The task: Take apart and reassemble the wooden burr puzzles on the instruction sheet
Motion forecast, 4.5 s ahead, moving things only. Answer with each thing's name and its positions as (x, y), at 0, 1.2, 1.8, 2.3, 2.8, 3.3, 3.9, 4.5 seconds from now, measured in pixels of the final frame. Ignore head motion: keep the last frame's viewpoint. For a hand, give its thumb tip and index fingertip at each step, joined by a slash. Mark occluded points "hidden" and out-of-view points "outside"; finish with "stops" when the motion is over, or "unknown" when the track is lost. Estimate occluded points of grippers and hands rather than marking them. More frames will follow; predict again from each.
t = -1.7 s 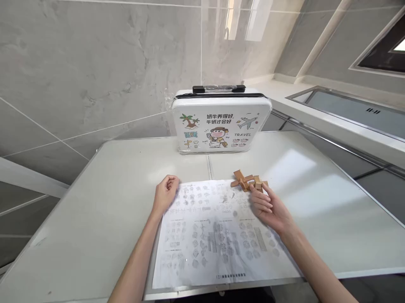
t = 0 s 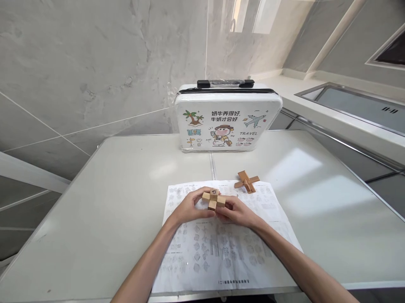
small light wooden block burr puzzle: (214, 199) (212, 193) (212, 190) (212, 189) (202, 189) (203, 191) (204, 195) (204, 196)
left hand: (217, 216)/(220, 195) (214, 207)/(210, 190) (209, 203)/(205, 181) (203, 193)/(205, 190) (191, 185)/(187, 190) (192, 193)/(188, 198) (197, 200)/(191, 205) (207, 208)/(202, 186)
right hand: (214, 207)/(220, 218) (217, 197)/(215, 195) (217, 196)/(217, 194) (215, 197)/(215, 195) (215, 198)/(217, 198) (217, 199)/(222, 202) (217, 200)/(222, 202) (213, 201)/(215, 198)

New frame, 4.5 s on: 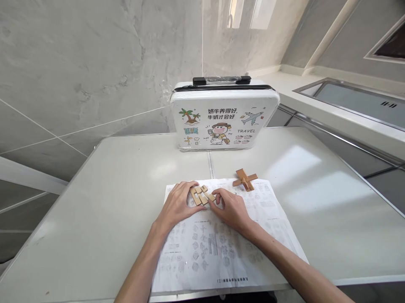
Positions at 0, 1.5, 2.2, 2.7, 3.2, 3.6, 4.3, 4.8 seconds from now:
small light wooden block burr puzzle: (202, 195) (175, 186) stops
brown flat-slat wooden cross puzzle: (244, 179) (244, 179) (244, 179) (245, 177) (228, 186) (218, 210) (210, 204) (210, 196)
left hand: (205, 207)/(200, 186) (183, 190)/(175, 176) (184, 190)/(176, 174) (193, 192)/(192, 183) (205, 197)/(203, 188) (217, 247)/(220, 188) (211, 231)/(215, 190) (207, 211)/(219, 194)
right hand: (211, 200)/(213, 197) (212, 199)/(211, 202) (217, 191)/(216, 198) (246, 173)/(236, 183) (219, 194)/(227, 212) (219, 227)/(238, 239) (218, 205)/(226, 226) (218, 201)/(224, 224)

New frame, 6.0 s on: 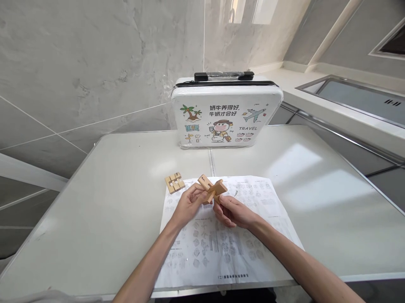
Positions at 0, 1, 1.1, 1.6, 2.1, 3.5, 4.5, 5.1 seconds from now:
brown flat-slat wooden cross puzzle: (213, 189) (228, 173) (228, 173) (221, 179) (219, 181) (211, 196) (214, 195) (210, 193)
left hand: (210, 193)/(209, 194) (197, 185)/(197, 183) (196, 185)/(196, 183) (199, 189)/(199, 187) (195, 190)/(195, 189) (201, 186)/(204, 189) (199, 185)/(203, 187) (197, 183)/(201, 186)
right hand: (218, 195)/(222, 216) (233, 176)/(233, 192) (233, 176)/(233, 193) (226, 182)/(228, 199) (225, 183)/(226, 202) (219, 201)/(211, 189) (219, 196)/(218, 191) (224, 186)/(222, 177)

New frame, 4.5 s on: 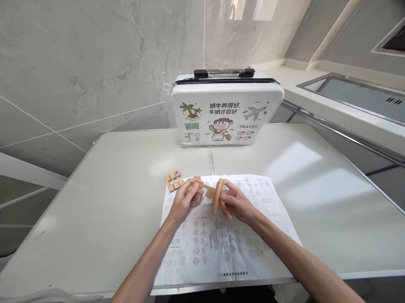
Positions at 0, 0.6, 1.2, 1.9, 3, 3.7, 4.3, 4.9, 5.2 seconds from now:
brown flat-slat wooden cross puzzle: (213, 194) (209, 192) (209, 188) (211, 188) (203, 189) (196, 183) stops
left hand: (199, 184)/(203, 186) (197, 182)/(200, 185) (210, 178)/(206, 188) (211, 176)/(209, 179) (213, 201)/(210, 179) (196, 198)/(186, 174) (155, 176)/(149, 173) (161, 177)/(157, 175) (161, 178)/(158, 176)
right hand: (219, 195)/(217, 189) (223, 184)/(222, 176) (220, 186)/(217, 177) (221, 187)/(219, 180) (220, 191)/(212, 184) (220, 193)/(210, 186) (218, 194)/(211, 197) stops

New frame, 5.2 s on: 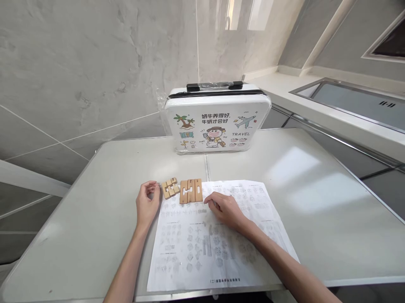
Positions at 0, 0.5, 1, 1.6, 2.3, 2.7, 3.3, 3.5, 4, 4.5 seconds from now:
small light wooden block burr puzzle: (170, 188) (170, 188) (170, 187) (171, 188) (197, 232) (198, 242) (196, 249) (194, 249) (188, 265) (185, 265)
left hand: (159, 186)/(156, 183) (160, 186)/(158, 184) (173, 191)/(166, 181) (178, 191)/(171, 177) (205, 241)/(198, 215) (206, 255)/(197, 220) (196, 271)/(185, 236) (196, 269)/(185, 235) (199, 284)/(191, 244) (198, 291)/(189, 247)
right hand: (213, 201)/(206, 205) (213, 201)/(206, 205) (212, 201)/(206, 205) (212, 201)/(206, 205) (213, 205)/(206, 208) (217, 242)/(210, 239) (211, 253)/(211, 245) (217, 256)/(216, 247) (199, 271)/(198, 259) (198, 260)/(197, 250)

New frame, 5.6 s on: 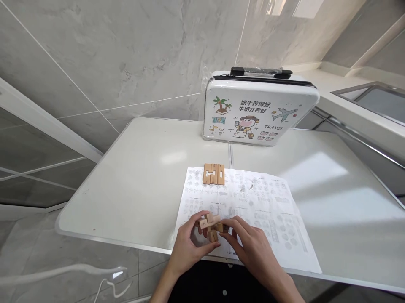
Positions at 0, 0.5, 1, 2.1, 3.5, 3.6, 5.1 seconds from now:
small light wooden block burr puzzle: (212, 226) (214, 232) (212, 232) (288, 185) stops
brown flat-slat wooden cross puzzle: (214, 174) (214, 174) (214, 174) (214, 174) (216, 171) (217, 171) (224, 213)
left hand: (219, 243)/(209, 214) (224, 254)/(217, 222) (218, 254)/(212, 219) (216, 232)/(216, 222) (222, 185)/(220, 166) (224, 185)/(222, 162) (224, 225)/(224, 218)
right hand: (224, 232)/(219, 225) (222, 239)/(216, 234) (219, 233)/(220, 241) (293, 188)/(295, 199) (259, 222)/(258, 230) (259, 221)/(258, 230) (239, 230)/(238, 208)

